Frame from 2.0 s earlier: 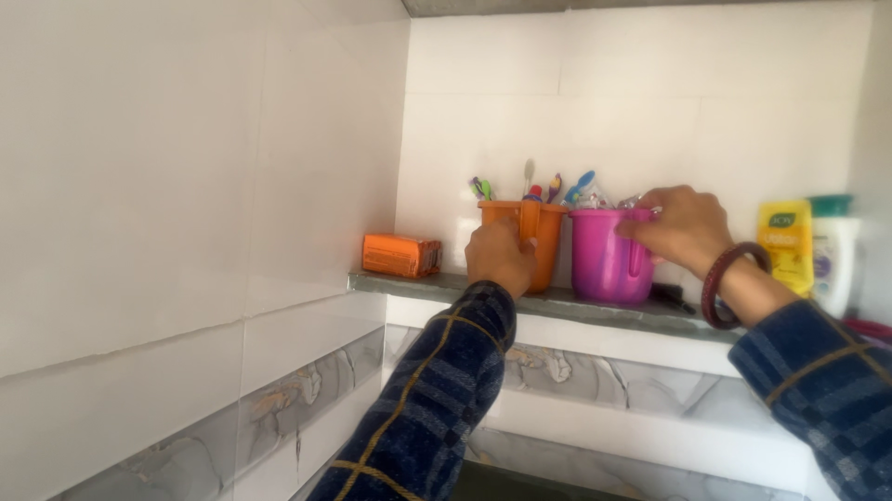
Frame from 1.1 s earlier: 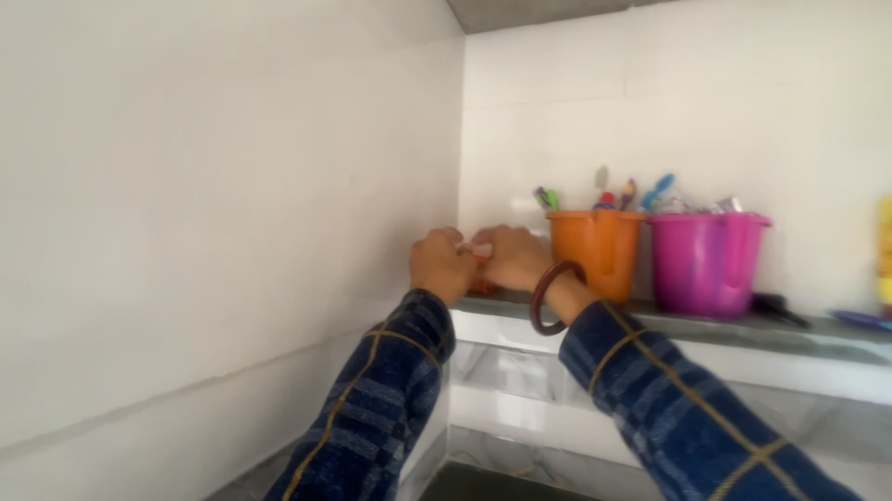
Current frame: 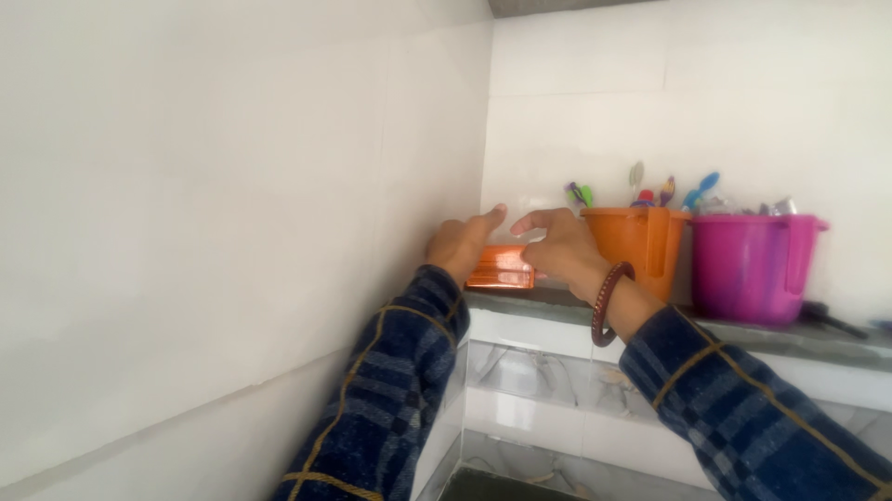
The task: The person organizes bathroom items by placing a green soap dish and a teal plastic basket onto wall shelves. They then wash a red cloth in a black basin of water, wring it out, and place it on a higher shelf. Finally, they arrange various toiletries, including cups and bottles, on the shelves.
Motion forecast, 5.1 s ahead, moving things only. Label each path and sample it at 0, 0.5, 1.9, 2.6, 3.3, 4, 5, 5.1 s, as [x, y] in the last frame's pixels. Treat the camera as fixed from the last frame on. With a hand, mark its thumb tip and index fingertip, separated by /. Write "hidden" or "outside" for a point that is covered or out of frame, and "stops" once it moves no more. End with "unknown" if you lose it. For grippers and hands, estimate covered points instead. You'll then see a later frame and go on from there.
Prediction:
orange soap packet: [502, 267] [494, 252] [467, 249] [472, 252] stops
orange mug with toothbrushes: [637, 253] [637, 253] [623, 257] [547, 250] stops
pink plastic mug: [751, 269] [751, 269] [751, 269] [751, 269] [751, 269] [749, 267] [626, 257] [622, 257]
left hand: [503, 210]/[482, 237] [491, 254]/[474, 253] [528, 251]/[524, 228] [502, 238]/[497, 226] [596, 228]/[588, 206] [765, 274]/[756, 248] [651, 265]/[632, 230] [650, 263]/[636, 234]
right hand: [531, 255]/[515, 234] [508, 251]/[482, 215] [635, 235]/[665, 264] [542, 223]/[568, 245] [640, 213]/[663, 214] [747, 238]/[791, 269] [633, 221]/[653, 246] [637, 230]/[654, 250]

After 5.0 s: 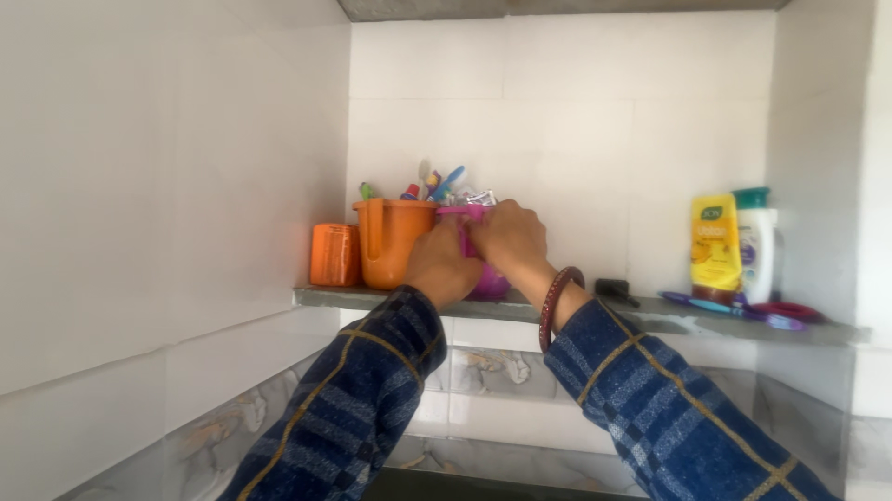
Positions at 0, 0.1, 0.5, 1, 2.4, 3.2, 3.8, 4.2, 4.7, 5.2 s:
small black object: [613, 289] [613, 289] [613, 289] [621, 293] [521, 285] [521, 285] [521, 285] [521, 285] [521, 285] hidden
yellow face wash tube: [715, 246] [715, 246] [715, 246] [715, 246] [716, 253] [715, 213] [740, 271] [781, 447] [749, 471] [726, 462]
left hand: [476, 259]/[464, 228] [475, 257]/[466, 231] [532, 214]/[524, 176] [621, 255]/[617, 219] [636, 257]/[627, 214] [661, 271]/[647, 226] [695, 328]/[677, 300] [763, 478]/[758, 469] [727, 489]/[716, 483] [710, 475]/[696, 469]
right hand: [463, 219]/[484, 242] [468, 227]/[485, 245] [609, 212]/[605, 215] [635, 285]/[650, 289] [704, 219]/[706, 226] [729, 215]/[739, 215] [764, 284]/[757, 275] [803, 449]/[788, 437] [785, 479]/[764, 448] outside/[779, 472]

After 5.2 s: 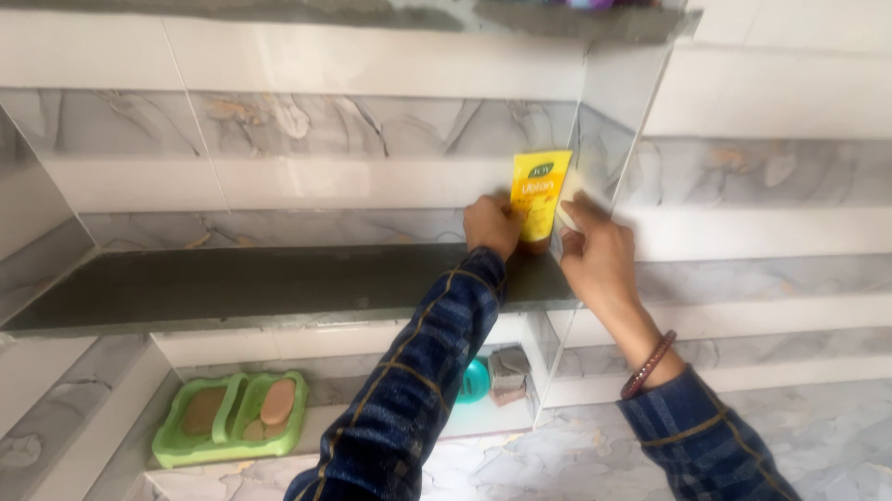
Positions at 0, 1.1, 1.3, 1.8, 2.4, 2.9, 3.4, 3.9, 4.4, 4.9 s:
yellow face wash tube: [537, 199] [535, 240] [535, 240] hidden hidden hidden hidden hidden hidden hidden
left hand: [521, 213]/[511, 209] [506, 267]/[491, 250] [474, 314]/[459, 291] [362, 471]/[353, 441] outside outside outside outside outside outside
right hand: [571, 233]/[567, 202] [546, 270]/[536, 247] [508, 298]/[494, 271] [415, 409]/[401, 390] outside outside outside outside outside outside

